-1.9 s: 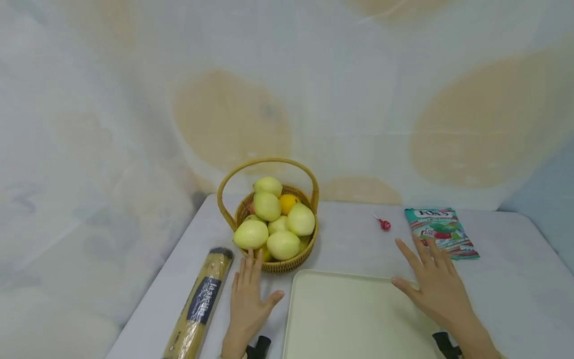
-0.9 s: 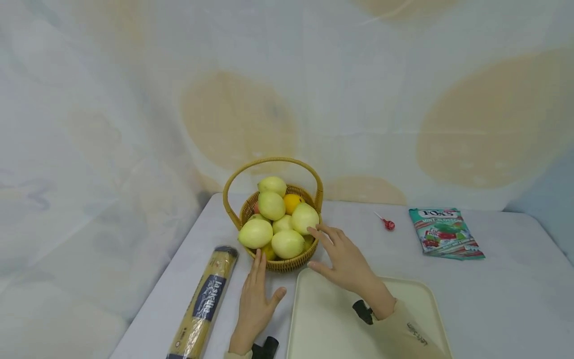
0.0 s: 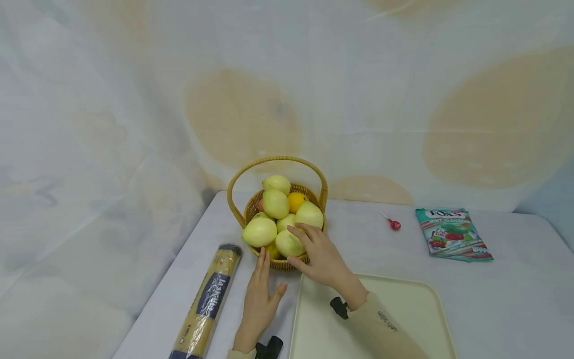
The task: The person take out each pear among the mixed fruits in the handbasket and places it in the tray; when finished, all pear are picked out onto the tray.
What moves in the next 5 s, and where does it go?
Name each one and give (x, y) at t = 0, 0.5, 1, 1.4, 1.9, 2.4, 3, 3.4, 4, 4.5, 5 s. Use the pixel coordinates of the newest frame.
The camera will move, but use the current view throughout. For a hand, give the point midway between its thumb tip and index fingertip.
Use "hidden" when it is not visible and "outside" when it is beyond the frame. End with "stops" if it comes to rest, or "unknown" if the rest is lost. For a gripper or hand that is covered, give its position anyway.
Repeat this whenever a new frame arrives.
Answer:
pale yellow pear: (290, 243) (290, 243) (289, 242) (289, 243) (289, 242) (293, 243) (304, 248) (316, 253) (324, 265) (325, 275) (318, 282)
right hand: (289, 242) (285, 241) (281, 239) (282, 238) (283, 237) (288, 238) (300, 244) (312, 250) (319, 260) (321, 273) (313, 280)

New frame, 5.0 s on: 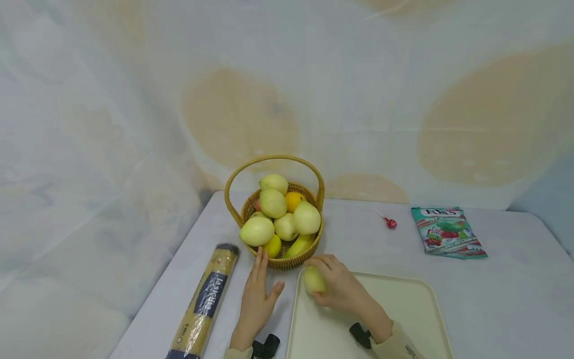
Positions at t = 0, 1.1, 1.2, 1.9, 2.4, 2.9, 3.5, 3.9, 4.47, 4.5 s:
right hand: (311, 279) (308, 274) (307, 273) (315, 247) (316, 238) (316, 228) (312, 222) (311, 222) (308, 219) (308, 218)

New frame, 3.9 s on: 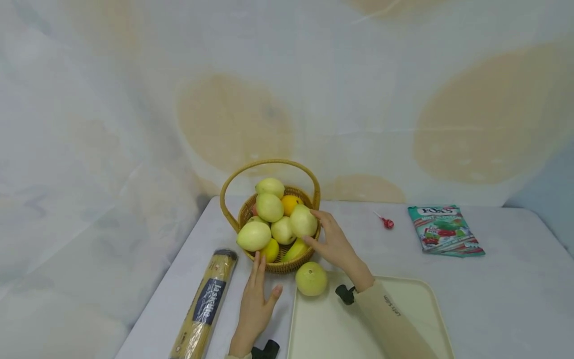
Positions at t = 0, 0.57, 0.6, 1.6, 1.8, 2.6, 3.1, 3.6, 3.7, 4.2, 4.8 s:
right hand: (308, 224) (305, 222) (305, 221) (301, 217) (300, 216) (296, 218) (294, 219) (291, 220) stops

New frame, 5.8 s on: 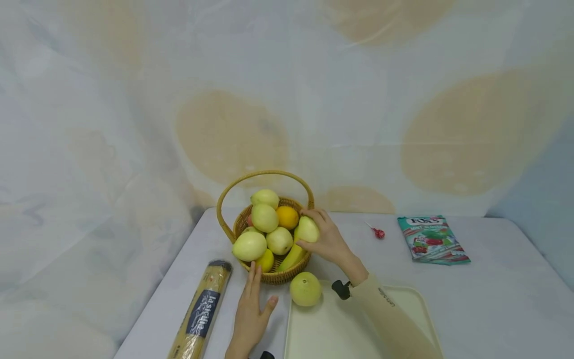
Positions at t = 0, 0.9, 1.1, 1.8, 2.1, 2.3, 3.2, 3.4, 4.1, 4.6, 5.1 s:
pale yellow pear: (309, 229) (318, 240) (320, 242) (324, 250) (327, 255) (328, 260) (330, 274) (331, 277) (335, 294) stops
right hand: (300, 227) (308, 236) (310, 239) (314, 245) (316, 250) (318, 254) (322, 264) (323, 264) (320, 265) (319, 262) (320, 250)

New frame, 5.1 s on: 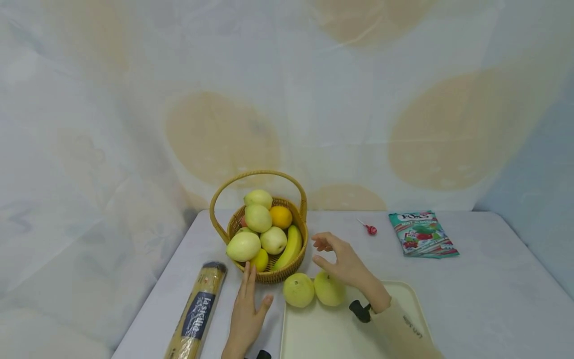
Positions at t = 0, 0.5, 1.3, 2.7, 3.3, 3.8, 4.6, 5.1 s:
right hand: (314, 248) (303, 238) (289, 233) (270, 231) (262, 231) (255, 233) (250, 238) (252, 240)

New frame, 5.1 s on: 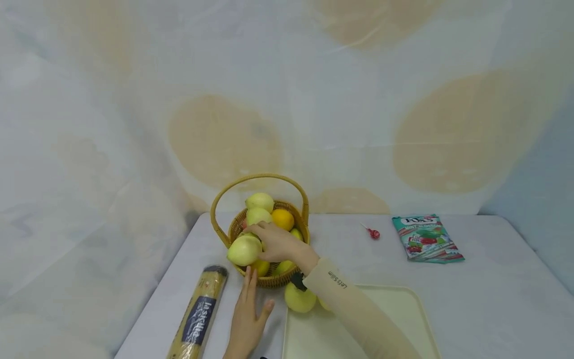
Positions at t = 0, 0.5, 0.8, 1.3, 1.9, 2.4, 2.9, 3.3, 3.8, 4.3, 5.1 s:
pale yellow pear: (245, 250) (245, 250) (245, 250) (244, 251) (242, 252) (240, 253) (241, 253) (246, 242) (259, 235) (272, 231) (286, 229)
right hand: (252, 243) (251, 246) (251, 246) (246, 248) (239, 250) (237, 252) (236, 251) (238, 241) (253, 233) (265, 229) (279, 225)

